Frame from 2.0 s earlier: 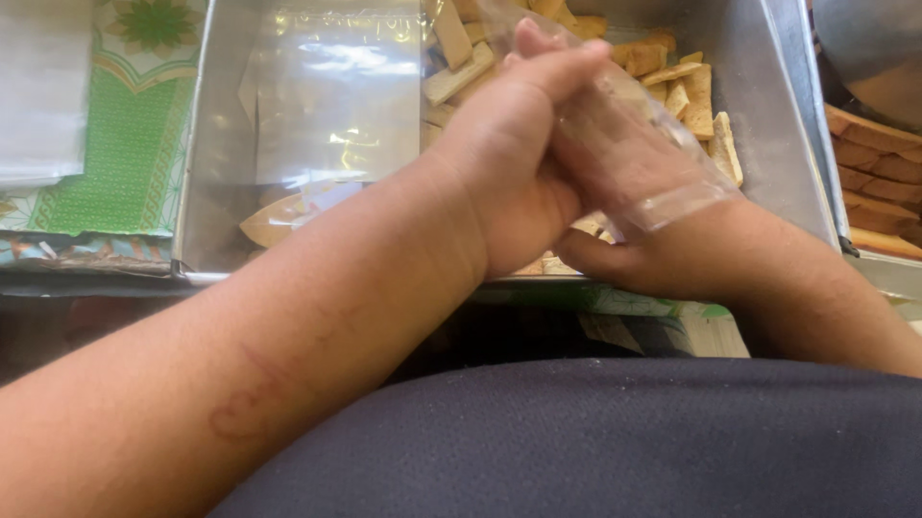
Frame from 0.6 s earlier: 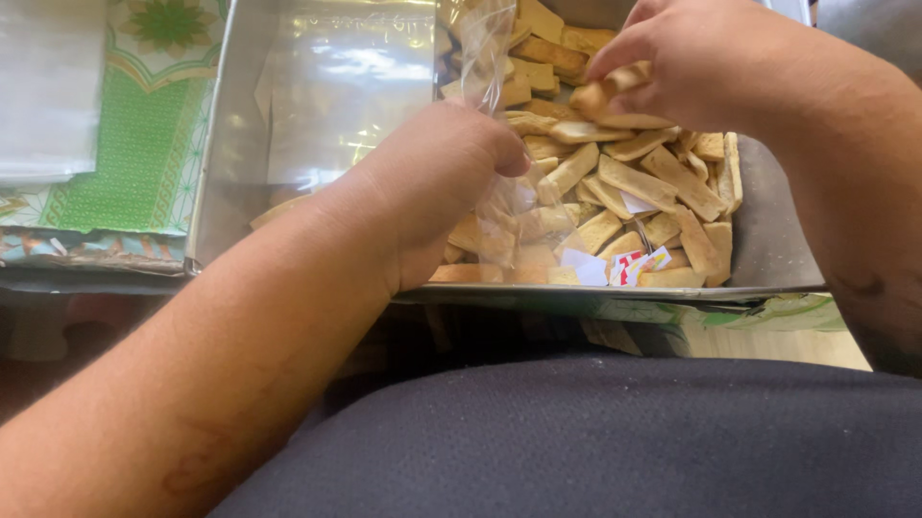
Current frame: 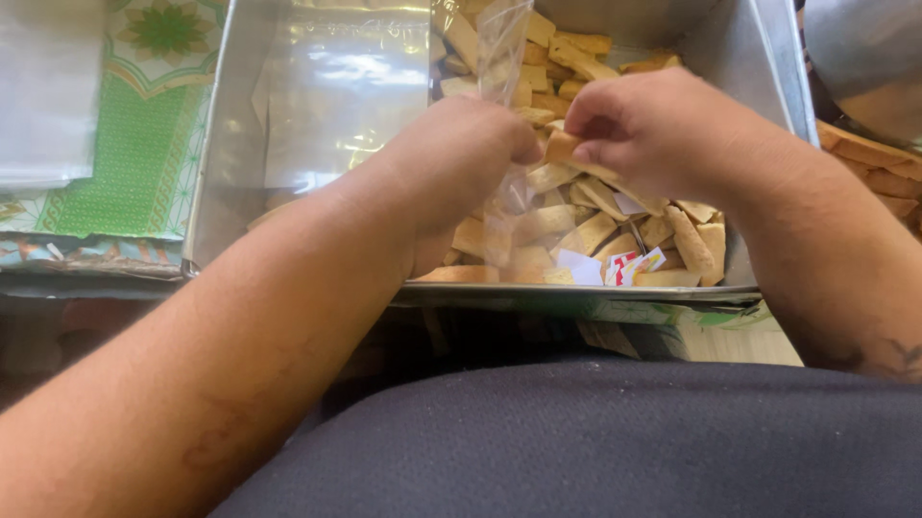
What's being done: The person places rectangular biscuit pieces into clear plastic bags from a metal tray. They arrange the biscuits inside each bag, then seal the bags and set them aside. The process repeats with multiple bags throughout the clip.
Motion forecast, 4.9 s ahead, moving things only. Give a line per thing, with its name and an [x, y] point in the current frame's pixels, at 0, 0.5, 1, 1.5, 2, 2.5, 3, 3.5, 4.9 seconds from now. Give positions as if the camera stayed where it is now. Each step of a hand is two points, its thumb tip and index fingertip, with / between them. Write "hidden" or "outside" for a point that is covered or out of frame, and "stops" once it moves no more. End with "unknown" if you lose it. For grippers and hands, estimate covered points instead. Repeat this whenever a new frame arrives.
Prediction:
clear plastic bag: [504, 129] [608, 117] [603, 126] [610, 98] [627, 88] [655, 99] [681, 94] [840, 60] hidden
stack of flat plastic bags: [349, 94] [349, 94] [376, 119] [418, 137] [504, 162] [597, 105] [638, 78] [758, 39] [613, 81]
clear plastic bag: hidden hidden hidden hidden [350, 81] [350, 81] [406, 61] [586, 56] [525, 105]
left hand: [529, 144]/[535, 151] [531, 145]/[496, 119] [402, 135]/[428, 119] [494, 125]/[506, 110] [592, 214]/[627, 206] [622, 200]/[744, 169] [363, 113]/[370, 84] [577, 28]/[550, 57] [509, 13]/[559, 60]
right hand: [572, 156]/[567, 131] [625, 85]/[623, 76] [608, 107]/[611, 96] [630, 77]/[669, 12] [654, 78]/[613, 139] [619, 99]/[619, 121] [676, 57]/[685, 50] [669, 67]/[667, 83] [552, 73]/[548, 58]

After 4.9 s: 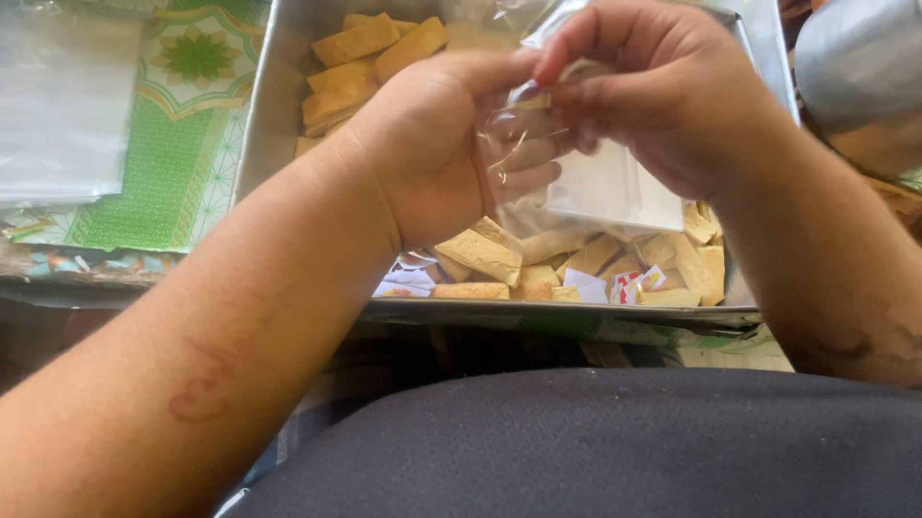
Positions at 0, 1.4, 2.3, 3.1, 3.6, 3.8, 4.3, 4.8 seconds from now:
clear plastic bag: [526, 115] [458, 50] [443, 65] [433, 72] [434, 76] [414, 68] [386, 63] [356, 72]
small stack of rectangular biscuits: hidden hidden hidden hidden hidden hidden [491, 176] [536, 77]
left hand: [513, 31]/[562, 73] [468, 69]/[478, 64] [454, 61]/[470, 49] [437, 36]/[457, 51] [395, 11]/[432, 6] [410, 51]/[439, 44] [379, 54]/[406, 34] [361, 65]/[388, 36]
right hand: [554, 86]/[550, 72] [725, 81]/[700, 38] [571, 166]/[496, 104] [568, 179]/[533, 146] [502, 203]/[474, 176] [483, 225]/[464, 188] [520, 211]/[509, 177] [552, 98]/[548, 64]

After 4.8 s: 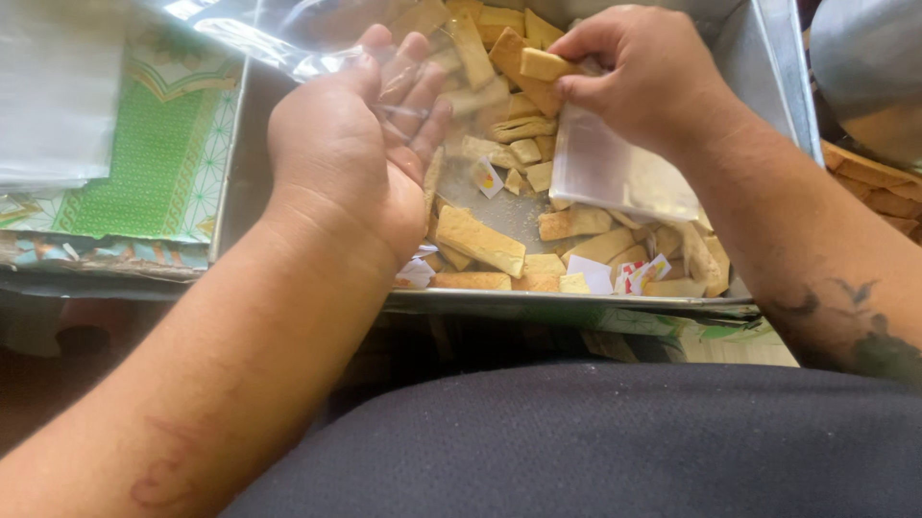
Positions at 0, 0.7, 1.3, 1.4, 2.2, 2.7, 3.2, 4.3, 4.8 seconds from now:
clear plastic bag: [353, 65] [365, 78] [365, 82] [372, 83] [372, 87] [384, 69] [378, 70] [365, 103] [398, 78]
small stack of rectangular biscuits: [540, 68] [551, 54] [587, 11] [566, 43] [542, 112] [525, 91] [521, 122] [532, 106] [660, 49]
left hand: [359, 57]/[386, 25] [373, 67]/[410, 38] [376, 72]/[410, 45] [385, 77]/[417, 55] [387, 87]/[407, 81] [377, 44]/[410, 18] [376, 49]/[417, 22] [394, 113]/[402, 116] [370, 61]/[421, 34]
right hand: [557, 90]/[553, 54] [546, 90]/[559, 66] [596, 27]/[577, 18] [577, 57]/[555, 36] [561, 134]/[531, 89] [539, 119]/[515, 70] [538, 148]/[528, 105] [560, 124]/[540, 80] [660, 81]/[649, 48]

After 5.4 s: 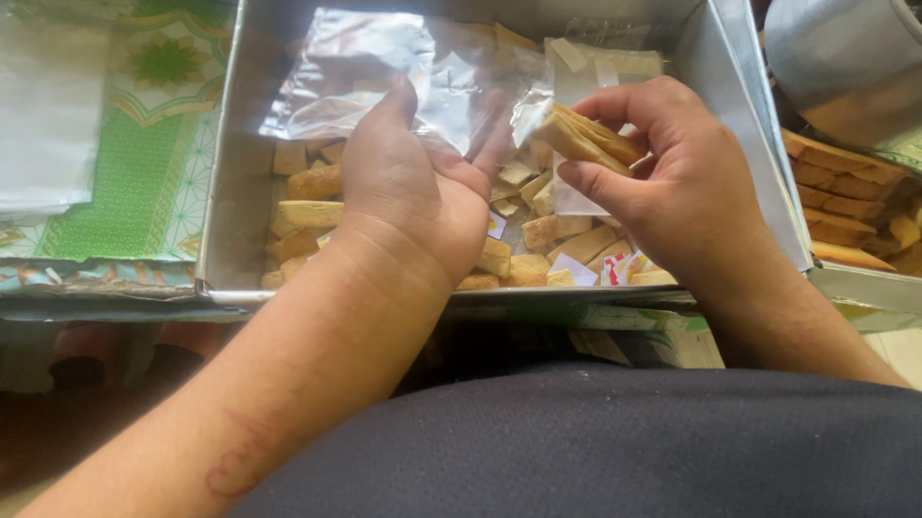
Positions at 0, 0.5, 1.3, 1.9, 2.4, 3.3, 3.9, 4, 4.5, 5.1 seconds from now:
clear plastic bag: [411, 86] [491, 100] [563, 115] [594, 126] [603, 130] [583, 173] [604, 160] [595, 132] [535, 115] [571, 132]
small stack of rectangular biscuits: [588, 141] [585, 127] [559, 129] [533, 116] [532, 112] [522, 200] [527, 209] [519, 192] [476, 163] [506, 191]
left hand: [408, 84]/[435, 98] [555, 118]/[557, 107] [497, 64]/[525, 85] [550, 93]/[566, 108] [576, 77]/[600, 128] [518, 120]/[525, 148] [539, 130]/[559, 167] [527, 118]/[542, 150] [470, 91]/[485, 97] [505, 118]/[519, 126]
right hand: [568, 169]/[583, 123] [555, 162]/[564, 98] [565, 165]/[591, 116] [552, 169]/[571, 100] [580, 158]/[595, 141] [618, 224]/[575, 197] [631, 213]/[604, 194] [652, 179]/[619, 167] [655, 143]/[679, 120] [677, 251]/[694, 230]

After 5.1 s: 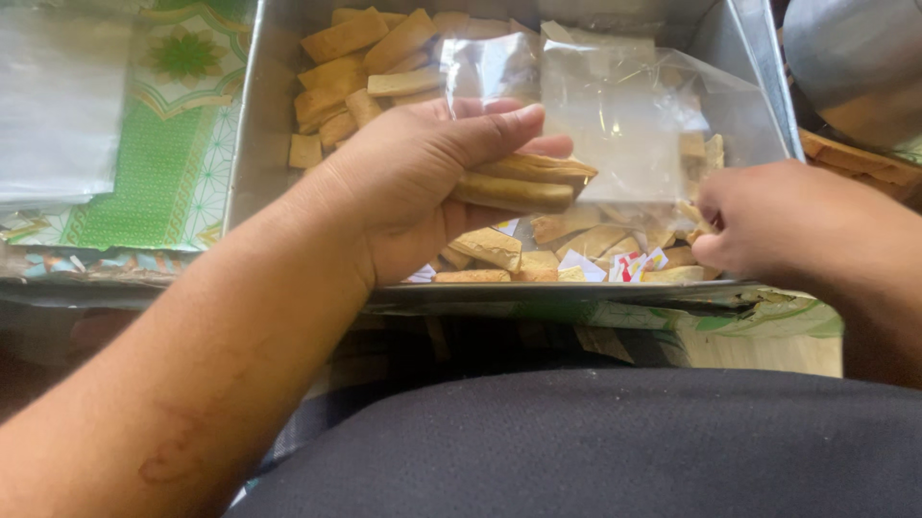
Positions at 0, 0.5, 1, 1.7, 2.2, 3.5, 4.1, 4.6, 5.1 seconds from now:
clear plastic bag: [591, 122] [564, 83] [562, 86] [558, 93] [572, 96] [509, 135] [526, 172] [528, 180] [528, 186]
small stack of rectangular biscuits: [521, 183] [519, 143] [507, 140] [497, 157] [506, 153] [436, 186] [448, 223] [450, 235] [448, 242]
chipped pale biscuit: [699, 230] [830, 81] [740, 152] hidden hidden [692, 273] stops
pale rectangular biscuit: [674, 275] [674, 275] [674, 275] [675, 279] [732, 242] [551, 251] stops
left hand: [524, 107]/[536, 116] [506, 72]/[527, 93] [500, 69]/[518, 88] [488, 81]/[497, 84] [494, 79]/[512, 80] [467, 117]/[475, 105] [471, 163]/[484, 146] [478, 178]/[484, 163] [474, 187]/[481, 170]
right hand: [696, 248]/[714, 227] [859, 113]/[846, 95] [772, 158]/[744, 135] [670, 289]/[658, 282] [737, 229]/[703, 224] [635, 98]/[618, 73] [447, 108]/[411, 48] [424, 124]/[378, 62] [420, 124]/[380, 77]

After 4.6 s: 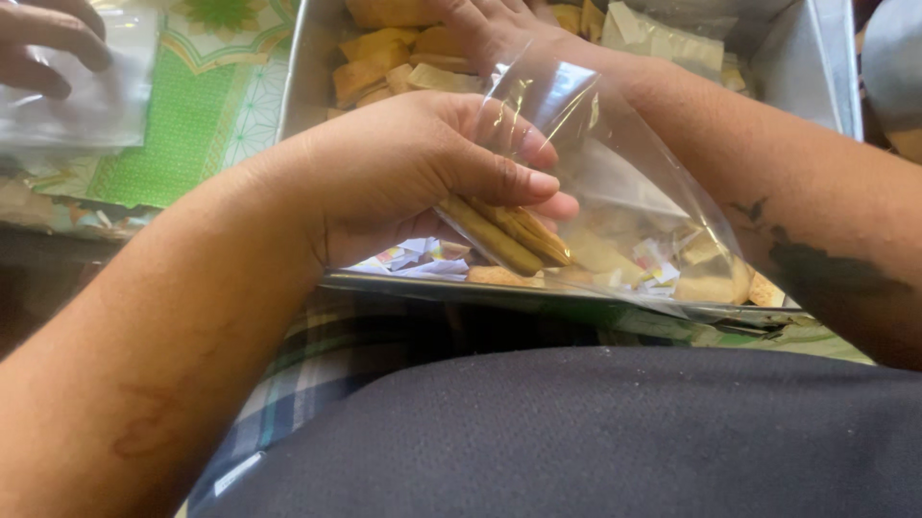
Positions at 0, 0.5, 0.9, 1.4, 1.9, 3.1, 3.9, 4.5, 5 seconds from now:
clear plastic bag: [591, 180] [589, 187] [587, 186] [605, 65] [579, 30] [604, 51] [623, 65] [682, 64] [707, 101]
small stack of rectangular biscuits: [504, 233] [501, 240] [502, 235] [537, 112] [526, 98] [546, 110] [584, 127] [617, 120] [623, 162]
rough pale biscuit: hidden hidden hidden [778, 132] [858, 105] [643, 187] [643, 187] [643, 187] hidden
flat yellow biscuit: hidden hidden hidden [716, 278] [716, 278] [715, 252] [709, 274] stops
golden pointed biscuit: hidden hidden hidden hidden [686, 223] [686, 223] outside [886, 52] [783, 147]
left hand: [540, 176]/[541, 160] [535, 185]/[538, 168] [536, 177]/[538, 159] [542, 27]/[560, 37] [528, 13]/[522, 4] [540, 24]/[557, 43] [584, 36]/[588, 41] [615, 23]/[613, 21] [640, 79]/[628, 70]
right hand: [469, 116]/[427, 52] [464, 116]/[426, 67] [542, 103]/[515, 54] [746, 176]/[727, 152] [812, 129]/[806, 87] [773, 237]/[768, 232] outside outside [869, 145]/[871, 154]

